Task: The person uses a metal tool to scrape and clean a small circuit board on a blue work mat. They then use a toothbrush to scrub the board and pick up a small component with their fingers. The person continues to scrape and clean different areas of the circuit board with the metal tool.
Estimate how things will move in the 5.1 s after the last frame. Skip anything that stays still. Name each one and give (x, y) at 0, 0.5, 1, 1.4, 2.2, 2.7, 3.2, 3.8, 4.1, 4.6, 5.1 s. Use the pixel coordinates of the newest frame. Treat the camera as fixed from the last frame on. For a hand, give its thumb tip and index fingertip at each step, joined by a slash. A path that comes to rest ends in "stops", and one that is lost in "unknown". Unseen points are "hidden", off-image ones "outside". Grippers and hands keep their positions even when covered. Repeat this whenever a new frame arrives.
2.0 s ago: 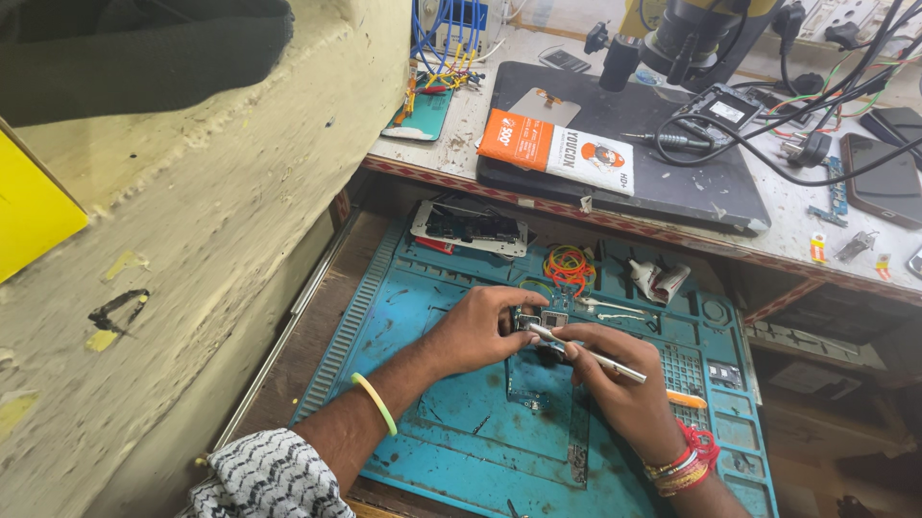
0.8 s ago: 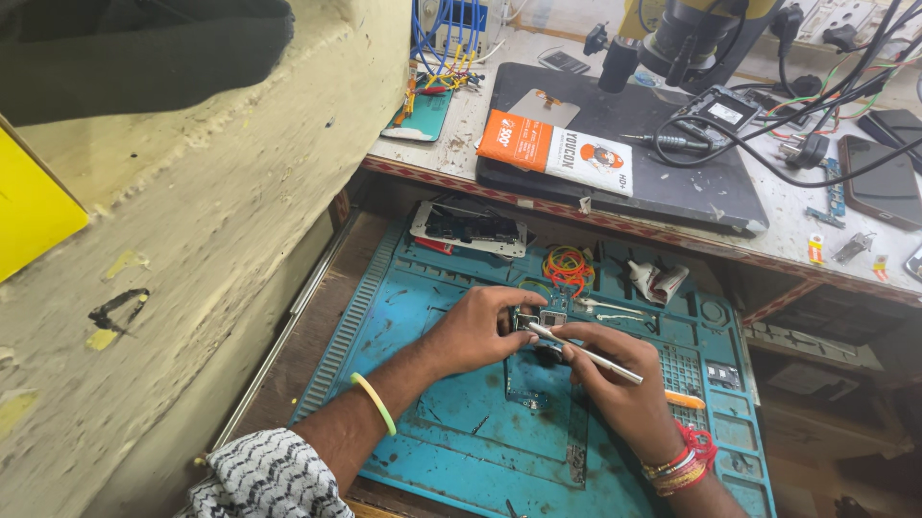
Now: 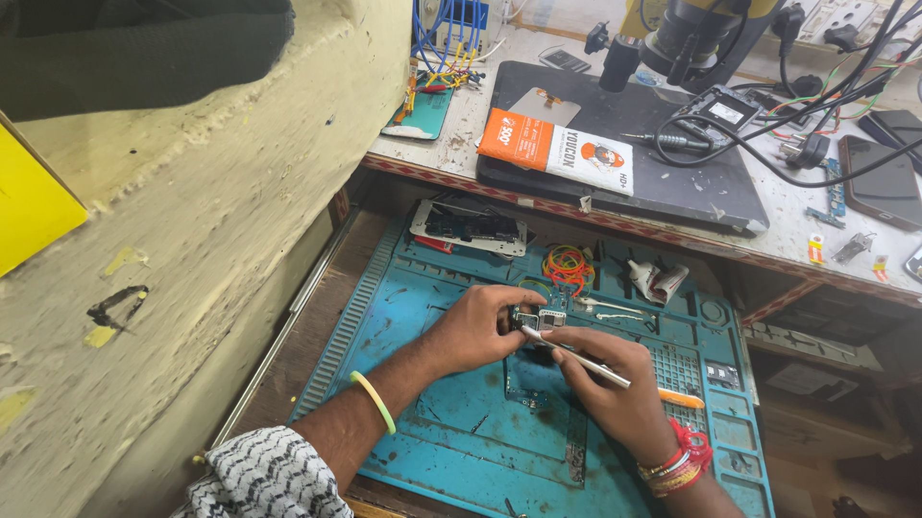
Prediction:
silver metal scraping knife: (575, 355) (599, 347) (595, 354) (594, 357) (584, 357) (589, 360) (592, 362) (606, 337) (605, 341) (596, 348) (608, 340)
right hand: (557, 353)/(547, 331) (581, 344)/(570, 324) (581, 358)/(562, 339) (582, 364)/(561, 347) (569, 365)/(546, 348) (583, 373)/(555, 355) (586, 375)/(558, 362) (589, 335)/(579, 328) (584, 338)/(575, 331) (572, 345)/(563, 331) (585, 336)/(577, 324)

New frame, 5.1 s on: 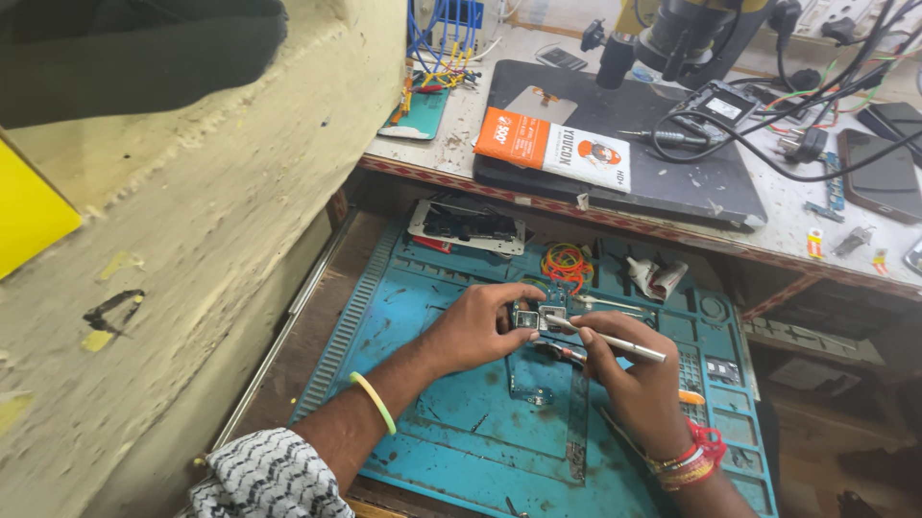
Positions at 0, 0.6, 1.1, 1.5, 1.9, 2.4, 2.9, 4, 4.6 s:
silver metal scraping knife: (605, 338) (627, 323) (624, 322) (622, 322) (632, 323) (632, 333) (637, 329) (629, 334) (626, 332)
right hand: (582, 334)/(574, 323) (623, 316)/(603, 308) (618, 319)/(604, 308) (616, 319)/(601, 306) (626, 316)/(612, 309) (622, 329)/(613, 317) (628, 323)/(617, 317) (610, 325)/(609, 315) (607, 323)/(600, 314)

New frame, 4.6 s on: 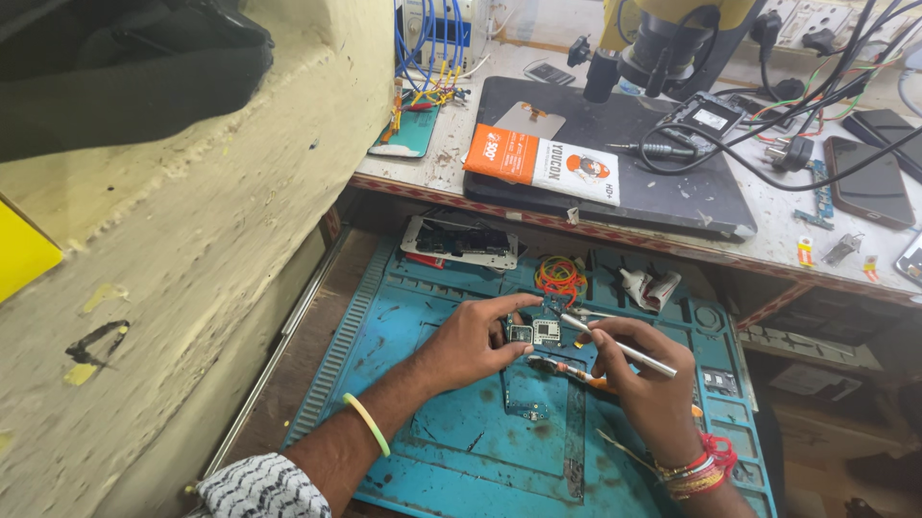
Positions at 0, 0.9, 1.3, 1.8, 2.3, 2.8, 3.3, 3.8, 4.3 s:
silver metal scraping knife: (618, 345) (616, 344) (617, 343) (604, 353) (603, 358) (605, 359) (603, 360) (605, 351) (603, 351)
right hand: (599, 337)/(592, 327) (597, 335)/(590, 326) (598, 336)/(590, 328) (584, 338)/(576, 347) (582, 346)/(576, 355) (587, 348)/(581, 351) (580, 356)/(578, 346) (581, 349)/(577, 340) (579, 349)/(574, 336)

